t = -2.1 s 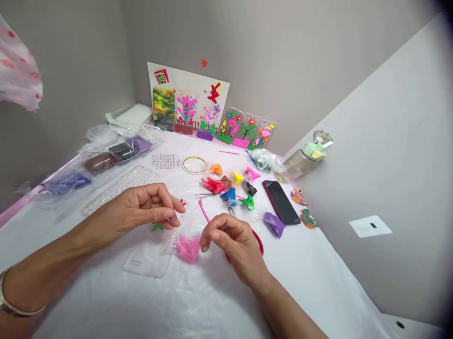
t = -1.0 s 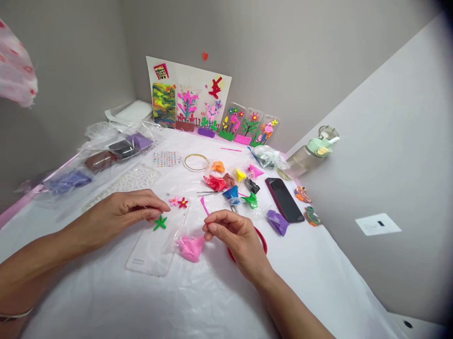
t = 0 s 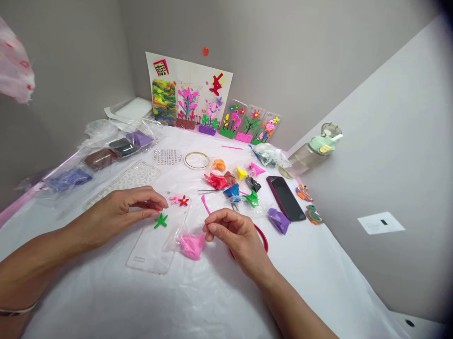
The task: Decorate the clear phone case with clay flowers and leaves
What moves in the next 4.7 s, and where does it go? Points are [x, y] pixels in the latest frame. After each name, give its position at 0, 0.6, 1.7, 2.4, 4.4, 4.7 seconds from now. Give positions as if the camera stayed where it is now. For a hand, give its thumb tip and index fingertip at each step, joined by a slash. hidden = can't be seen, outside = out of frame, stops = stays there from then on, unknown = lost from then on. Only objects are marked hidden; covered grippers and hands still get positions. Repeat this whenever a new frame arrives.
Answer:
left hand: [161, 211]/[161, 214] [161, 216]/[161, 219] [161, 215]/[159, 221] [175, 221]/[177, 218] [132, 174]/[143, 173] [145, 186]/[155, 185]
right hand: [204, 223]/[205, 226] [204, 224]/[204, 228] [199, 231]/[202, 232] [197, 232]/[197, 227] unknown

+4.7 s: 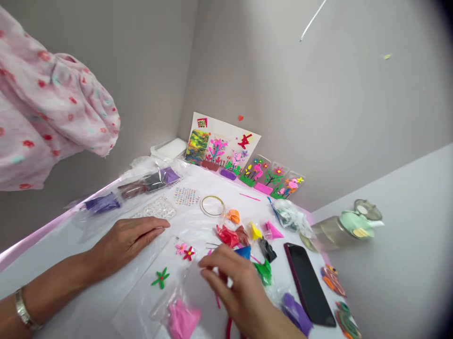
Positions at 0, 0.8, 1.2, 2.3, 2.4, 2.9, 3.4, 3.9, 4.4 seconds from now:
green clay flower: [161, 278] [161, 278] [164, 273] [177, 277] [177, 275] [174, 284] [180, 273] stops
left hand: [160, 229]/[168, 226] [157, 267]/[156, 274] [163, 264]/[159, 271] [174, 275]/[172, 279] [175, 275]/[173, 275] [176, 273]/[174, 278] [177, 270]/[173, 273] [177, 275]/[173, 273] [178, 273]/[176, 271]
right hand: [202, 267]/[196, 273] [177, 297]/[172, 295] [176, 278]/[175, 270] [172, 283]/[181, 271] [168, 288]/[183, 270] [165, 293]/[182, 271] [166, 292]/[185, 276] [173, 283]/[182, 276] [175, 280]/[183, 277]

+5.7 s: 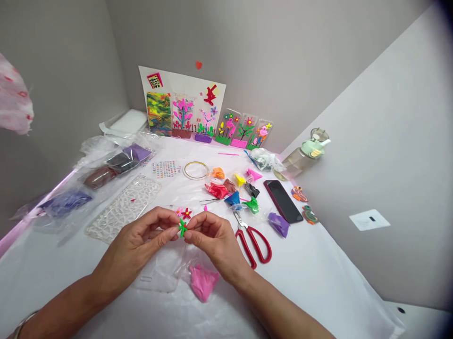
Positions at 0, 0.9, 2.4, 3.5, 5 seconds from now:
green clay flower: [182, 228] [181, 227] [184, 227] [167, 212] [169, 215]
left hand: [182, 228]/[179, 228] [180, 224]/[180, 226] [182, 226]/[181, 227] [165, 212]/[164, 212] [164, 213]/[168, 213]
right hand: [175, 241]/[187, 230] [175, 237]/[187, 230] [181, 230]/[188, 224] [193, 217]/[191, 222] [197, 213]/[196, 222]

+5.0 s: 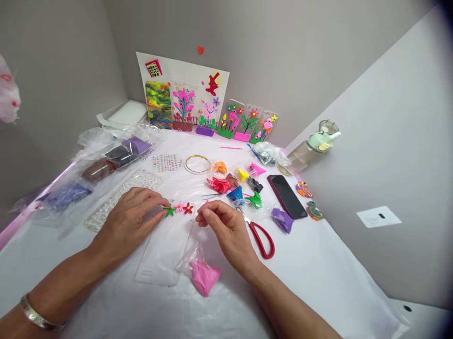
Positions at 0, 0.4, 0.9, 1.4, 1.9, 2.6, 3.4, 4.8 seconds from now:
green clay flower: [170, 210] [170, 210] [169, 210] [169, 207] [180, 219] [184, 225] [183, 225] [171, 207]
left hand: [165, 208]/[169, 208] [165, 209]/[172, 212] [164, 208]/[166, 208] [164, 206]/[166, 207] [178, 216]/[176, 217] [184, 225]/[183, 221] [185, 228]/[186, 219] [170, 207]/[169, 203]
right hand: [199, 208]/[197, 218] [198, 208]/[197, 218] [200, 207]/[198, 218] [198, 209]/[196, 219] [184, 226]/[184, 222] [186, 227]/[183, 228] [180, 232]/[187, 223] [191, 222]/[190, 222]

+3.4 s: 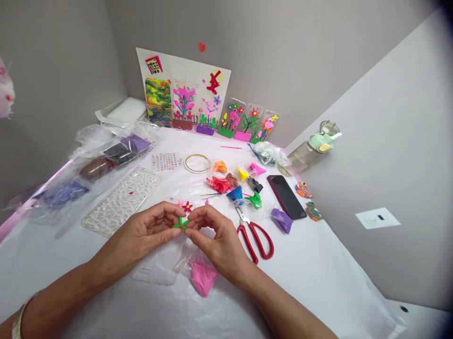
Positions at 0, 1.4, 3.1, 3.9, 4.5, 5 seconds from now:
green clay flower: [182, 225] [170, 206] stops
pink plastic sculpting tool: [207, 202] [207, 202] [207, 202] [210, 213] [181, 215] [189, 194]
left hand: [184, 227]/[185, 219] [169, 206]/[168, 202] [163, 208]/[170, 210] [177, 229]/[168, 248] [164, 219]/[169, 230] [163, 220]/[159, 211]
right hand: [179, 232]/[186, 223] [190, 222]/[189, 222] [206, 207]/[205, 212] [226, 217]/[214, 222] [180, 202]/[184, 207] [194, 185]/[193, 194]

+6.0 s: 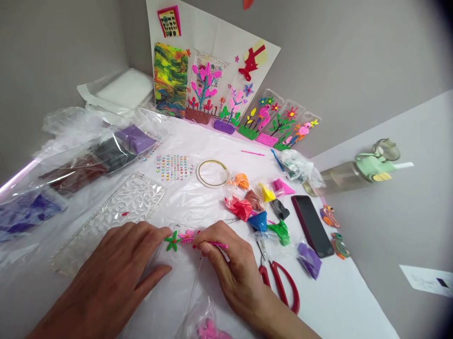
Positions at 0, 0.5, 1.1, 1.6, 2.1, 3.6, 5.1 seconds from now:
pink plastic sculpting tool: [204, 242] [202, 243] [200, 245] [215, 235] [195, 258] [196, 244] [190, 253]
left hand: [162, 259]/[171, 239] [160, 256]/[173, 240] [163, 258]/[173, 243] [166, 257]/[173, 245] [162, 257]/[169, 250] [161, 256]/[168, 241] [158, 254]/[168, 243]
right hand: [202, 242]/[190, 252] [202, 245]/[190, 252] [199, 247]/[185, 251] [211, 237]/[204, 244] [188, 261]/[178, 261] [196, 247]/[187, 252] [190, 254]/[177, 259]

